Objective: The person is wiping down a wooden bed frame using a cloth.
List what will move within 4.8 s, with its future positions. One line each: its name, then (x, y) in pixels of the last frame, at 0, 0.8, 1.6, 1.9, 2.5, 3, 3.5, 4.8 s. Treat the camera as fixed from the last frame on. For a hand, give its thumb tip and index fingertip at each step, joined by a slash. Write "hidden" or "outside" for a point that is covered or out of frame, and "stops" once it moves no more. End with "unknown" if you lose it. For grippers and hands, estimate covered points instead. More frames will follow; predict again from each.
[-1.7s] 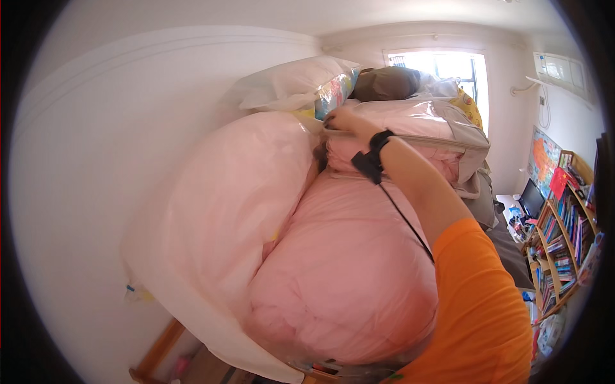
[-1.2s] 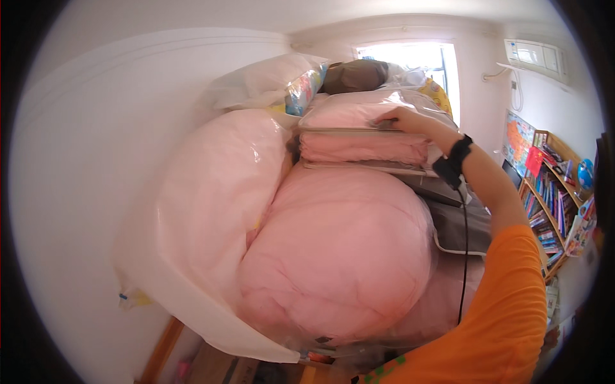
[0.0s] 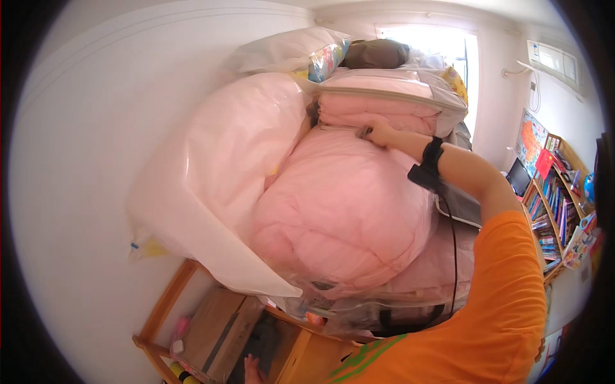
gray cleaning cloth: (365, 132) (336, 136) (368, 145) (333, 192) (372, 198) (414, 141) (353, 233) (358, 91)
left hand: (258, 372)/(254, 360) (273, 380)/(267, 368) (265, 374)/(266, 365) (304, 328)/(308, 310) (346, 277)/(336, 252) (347, 273)/(344, 261) (344, 276)/(342, 267) (341, 281)/(344, 270)
right hand: (360, 138)/(358, 133) (330, 141)/(326, 139) (368, 151)/(361, 147) (339, 186)/(323, 177) (374, 205)/(361, 196) (403, 138)/(398, 132) (349, 219)/(337, 213) (374, 84)/(374, 78)

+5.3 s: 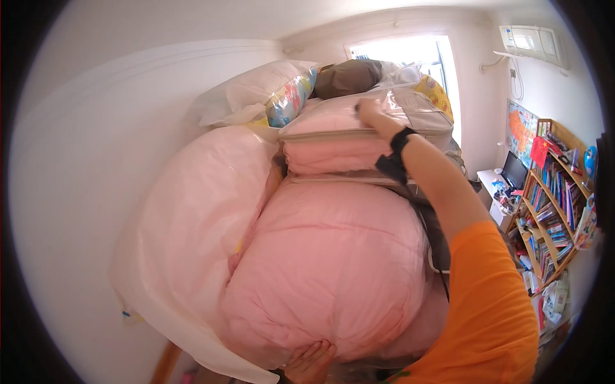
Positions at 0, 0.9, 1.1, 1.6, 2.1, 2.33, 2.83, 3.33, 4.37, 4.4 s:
gray cleaning cloth: (359, 109) (447, 123) (476, 160) (551, 325) hidden hidden hidden hidden (534, 336) (530, 339)
left hand: (325, 356)/(328, 346) (334, 344)/(335, 338) (331, 344)/(333, 337) (322, 343)/(322, 335) (310, 331)/(308, 319) (311, 331)/(307, 319) (456, 374)/(464, 355) (459, 374)/(465, 354) outside/(436, 350) outside/(440, 349)
right hand: (354, 119)/(355, 114) (448, 120)/(441, 113) (481, 142)/(469, 135) (564, 314)/(558, 310) unknown

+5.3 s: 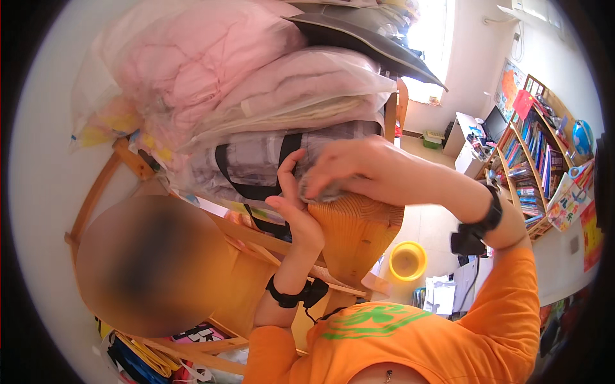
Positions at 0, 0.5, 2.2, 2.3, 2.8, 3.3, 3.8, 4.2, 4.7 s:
gray cleaning cloth: (322, 187) (322, 188) (472, 182) (471, 174) (309, 207) (323, 190) (331, 189) (355, 197) (453, 192)
left hand: (259, 200)/(289, 153) (257, 198)/(282, 152) (389, 260)/(387, 246) (364, 254)/(358, 240) (322, 203)/(320, 180) (279, 213)/(291, 185) (264, 213)/(284, 187) (265, 207)/(296, 183) (274, 213)/(303, 186)
right hand: (349, 188)/(324, 194) (342, 187)/(319, 199) (477, 195)/(468, 169) (475, 193)/(463, 164) (350, 222)/(313, 188) (329, 223)/(293, 185) (352, 215)/(310, 178) (374, 247)/(350, 216) (437, 207)/(430, 187)

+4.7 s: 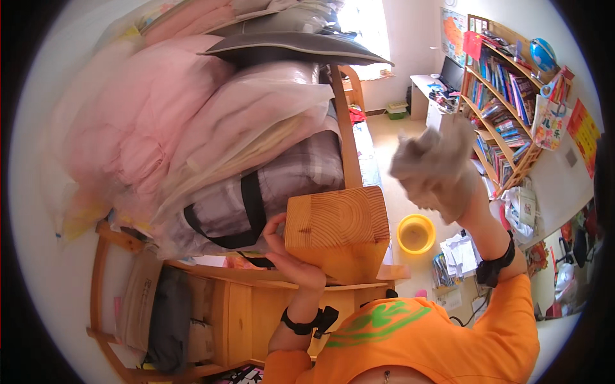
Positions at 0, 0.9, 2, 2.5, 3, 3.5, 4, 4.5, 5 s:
gray cleaning cloth: (434, 169) (378, 111) (337, 123) (337, 114) (360, 164) hidden hidden hidden (334, 82)
left hand: (260, 256)/(280, 216) (262, 276)/(274, 240) (275, 263)/(273, 241) (273, 244)/(277, 219) (267, 257)/(281, 227) (263, 278)/(276, 246) (288, 242)/(272, 209) (304, 224)/(265, 204) (311, 273)/(265, 270)
right hand: (422, 190)/(409, 172) (378, 81)/(370, 77) (333, 120)/(334, 104) (331, 115)/(337, 104) (353, 160)/(353, 151) unknown

